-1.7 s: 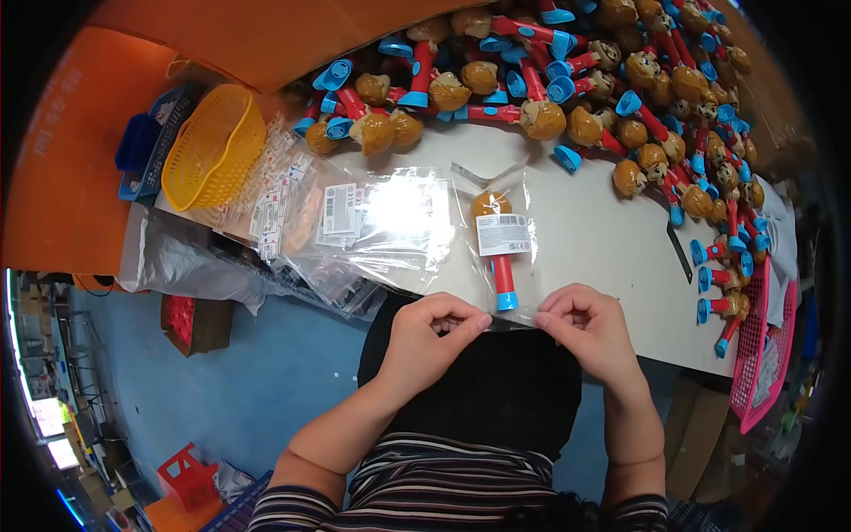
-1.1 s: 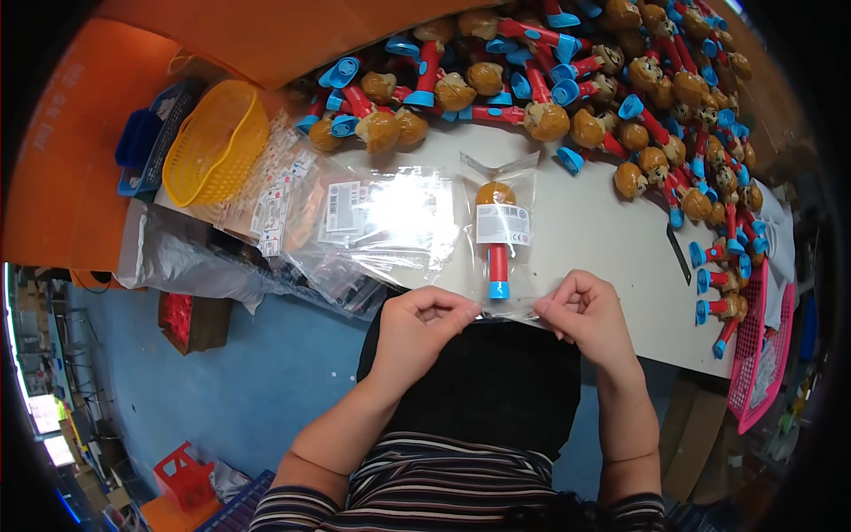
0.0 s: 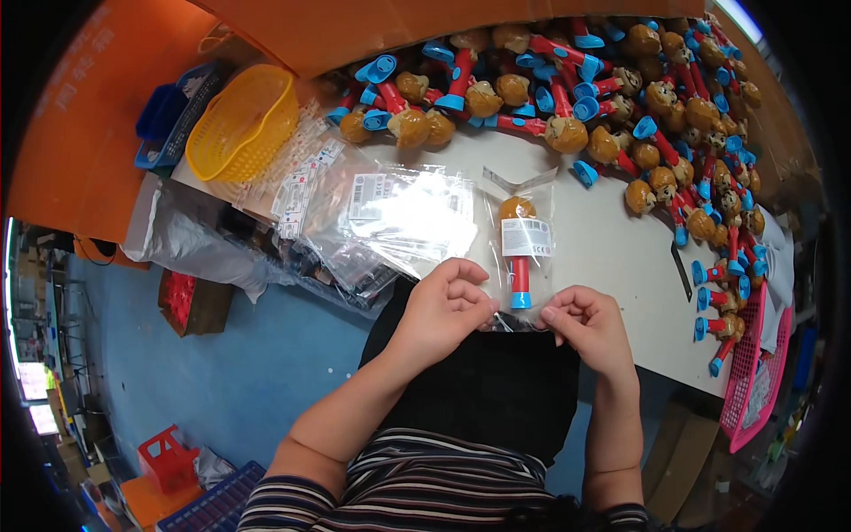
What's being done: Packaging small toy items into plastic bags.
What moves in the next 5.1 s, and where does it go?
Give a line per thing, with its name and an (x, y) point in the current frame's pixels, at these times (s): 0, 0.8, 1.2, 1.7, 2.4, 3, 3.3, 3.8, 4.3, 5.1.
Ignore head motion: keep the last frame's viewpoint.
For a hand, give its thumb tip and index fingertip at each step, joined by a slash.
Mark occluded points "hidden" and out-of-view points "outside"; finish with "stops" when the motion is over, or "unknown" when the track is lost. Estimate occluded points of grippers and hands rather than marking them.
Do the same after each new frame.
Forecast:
monkey toy in clear bag: (520, 251) (530, 311) (400, 375) hidden hidden hidden hidden hidden hidden hidden
red and blue monkey toy: (672, 203) (672, 203) (672, 203) (672, 203) (672, 203) (672, 203) (672, 203) (672, 203) (672, 203) (658, 230)
clear plastic bag with label: hidden hidden hidden hidden (398, 217) (395, 210) (409, 207) (424, 209) (417, 206) (425, 203)
left hand: (496, 304)/(483, 280) (480, 328)/(474, 293) (404, 398)/(404, 342) (263, 245)/(241, 235) (462, 240)/(461, 224) (457, 230)/(448, 210) (474, 247)/(468, 228) (475, 248)/(471, 238) (475, 265)/(471, 224) (464, 253)/(468, 237)
right hand: (547, 309)/(547, 311) (536, 372)/(538, 372) (491, 426)/(487, 419) outside (500, 204)/(489, 221) (490, 220)/(491, 235) (487, 229)/(475, 239) (495, 245)/(500, 249) (495, 245)/(506, 250) (655, 246)/(670, 233)

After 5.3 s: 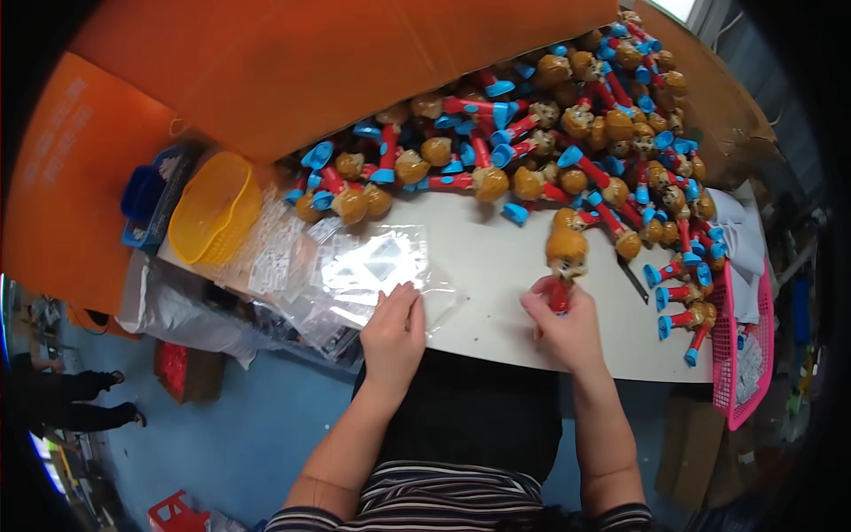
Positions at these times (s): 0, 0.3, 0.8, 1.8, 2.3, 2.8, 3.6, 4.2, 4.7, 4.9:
red and blue monkey toy: (564, 270) (470, 313) (467, 322) (472, 320) (480, 333) (470, 315) (406, 288) stops
clear plastic bag with label: (379, 266) (368, 265) (387, 276) (403, 279) (413, 273) (411, 275) (399, 282) stops
left hand: (415, 300)/(413, 289) (420, 299)/(418, 293) (459, 307)/(456, 298) (441, 329)/(429, 298) (432, 326)/(431, 314) (459, 341)/(458, 332) (420, 355)/(417, 348) (449, 360)/(443, 348) (453, 357)/(453, 351) (449, 357)/(447, 354)
right hand: (530, 298)/(538, 288) (488, 333)/(486, 307) (472, 340)/(476, 323) (507, 356)/(516, 335) (506, 377)/(514, 358) (489, 364)/(504, 341) (446, 343)/(469, 332) (459, 346)/(460, 337) (462, 338)/(460, 342) (464, 335)/(461, 340)

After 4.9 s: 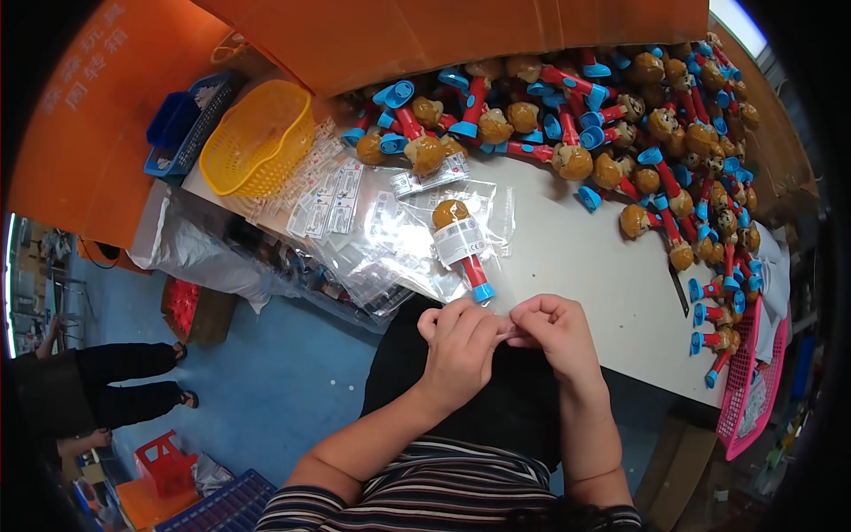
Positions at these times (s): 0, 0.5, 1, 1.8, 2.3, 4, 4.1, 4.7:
left hand: (500, 332)/(501, 329) (307, 304)/(309, 313) (249, 131)/(237, 131) (454, 335)/(468, 319) (439, 337)/(446, 328) (437, 327)/(443, 328) stops
right hand: (518, 310)/(513, 315) (517, 301)/(512, 310) (523, 305)/(517, 314) (530, 307)/(514, 295) (524, 315)/(512, 307) (506, 297)/(504, 305) (506, 298)/(504, 305) (514, 307)/(504, 306)

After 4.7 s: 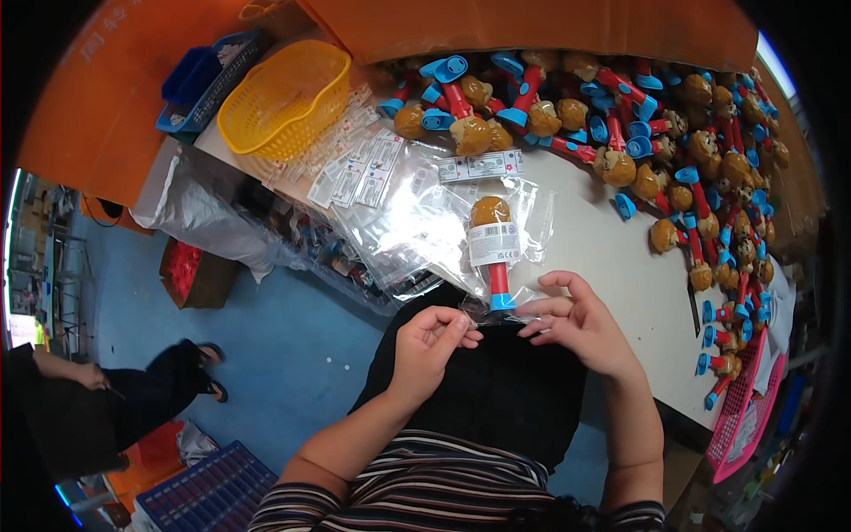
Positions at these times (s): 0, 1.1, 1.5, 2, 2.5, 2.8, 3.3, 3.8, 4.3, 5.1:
red and blue monkey toy: (496, 253) (509, 281) (324, 143) (288, 101) stops
clear plastic bag with label: (493, 242) (507, 265) (335, 121) (288, 95) stops
red and blue monkey toy: (678, 237) (678, 237) (678, 237) (678, 237) (678, 237) (678, 237) (678, 237) (686, 250) (588, 317) (598, 307)
clear plastic bag with label: hidden hidden hidden (493, 219) (500, 223) (495, 229) (492, 231) (502, 243) (503, 237) (555, 235)
left hand: (461, 321)/(468, 322) (501, 318)/(500, 300) (309, 177)/(314, 152) (458, 196)/(434, 151) (523, 263)/(518, 254) (522, 282)/(515, 261) (519, 283)/(525, 268) (528, 299)/(534, 287) (544, 280)/(546, 272) (569, 289)/(575, 279)
right hand: (544, 307)/(533, 305) (524, 317)/(517, 309) (571, 308)/(562, 303) (579, 304)/(572, 299) (592, 266)/(578, 261) (547, 261)/(536, 270) (559, 265)/(557, 274) (680, 248)/(684, 225) (589, 332)/(600, 298) (587, 328)/(597, 318)

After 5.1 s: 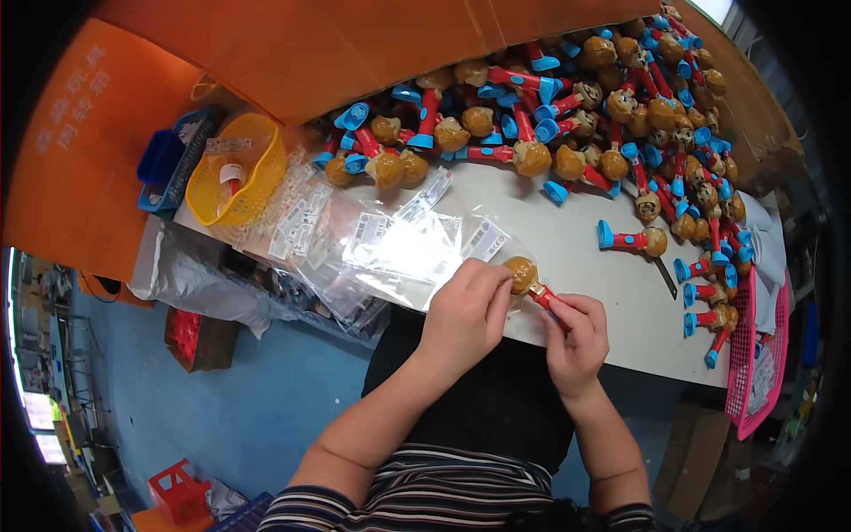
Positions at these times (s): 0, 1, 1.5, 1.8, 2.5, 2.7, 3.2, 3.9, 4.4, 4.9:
red and blue monkey toy: (544, 297) (502, 271) (497, 253) (488, 260) (503, 255) (505, 255) (509, 256) (520, 253) stops
clear plastic bag with label: (476, 239) (483, 249) (490, 249) (487, 253) (500, 246) (501, 245) (508, 247) (519, 246) stops
left hand: (507, 286)/(509, 275) (519, 316)/(521, 305) (527, 324)/(529, 313) (511, 337)/(514, 323) (513, 344)/(517, 330) (514, 344)/(516, 331) (521, 341)/(521, 334) (519, 349)/(514, 343) (526, 345)/(531, 333) (516, 349)/(513, 342)
right hand: (541, 319)/(543, 307) (518, 329)/(535, 314) (530, 308)/(542, 276) (532, 319)/(534, 298) (534, 326)/(536, 318) (532, 329)/(536, 317) (534, 326)/(539, 319) (538, 320)/(562, 317) (535, 320)/(556, 323) (551, 310)/(577, 318)

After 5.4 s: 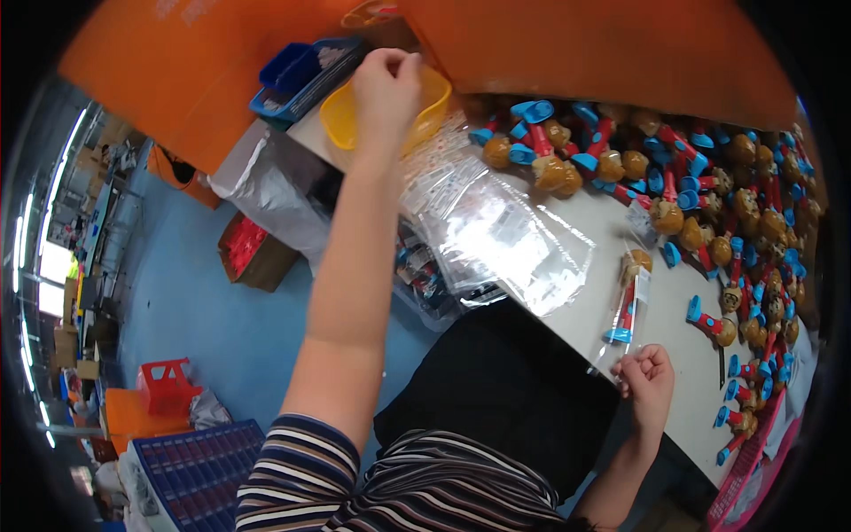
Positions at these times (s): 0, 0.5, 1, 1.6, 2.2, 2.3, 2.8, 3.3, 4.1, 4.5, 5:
red and blue monkey toy: (630, 295) (623, 298) (626, 297) (611, 302) (611, 307) (613, 309) (611, 314) (612, 316) (623, 340) (610, 345) (614, 339)
clear plastic bag with label: (633, 286) (627, 287) (625, 288) (609, 292) (608, 298) (611, 298) (609, 302) (609, 305) (620, 323) (609, 327) (607, 318)
left hand: (417, 60)/(407, 68) (493, 150)/(499, 123) (583, 340)/(598, 333) (558, 358)/(586, 347) (548, 361)/(569, 355) (553, 363)/(568, 357) (563, 356)/(567, 359) (566, 353)/(565, 326) (624, 330)/(615, 303) (625, 300)/(621, 284) (600, 278)/(618, 271)
right hand: (628, 355)/(640, 358) (618, 359)/(627, 362) (622, 362)/(633, 363) (608, 390)/(629, 368) (611, 380)/(612, 370) (612, 378)/(616, 371) (621, 371)/(625, 378) (615, 370)/(616, 357) (623, 384)/(622, 364) (610, 381)/(615, 362) (616, 388)/(610, 363)

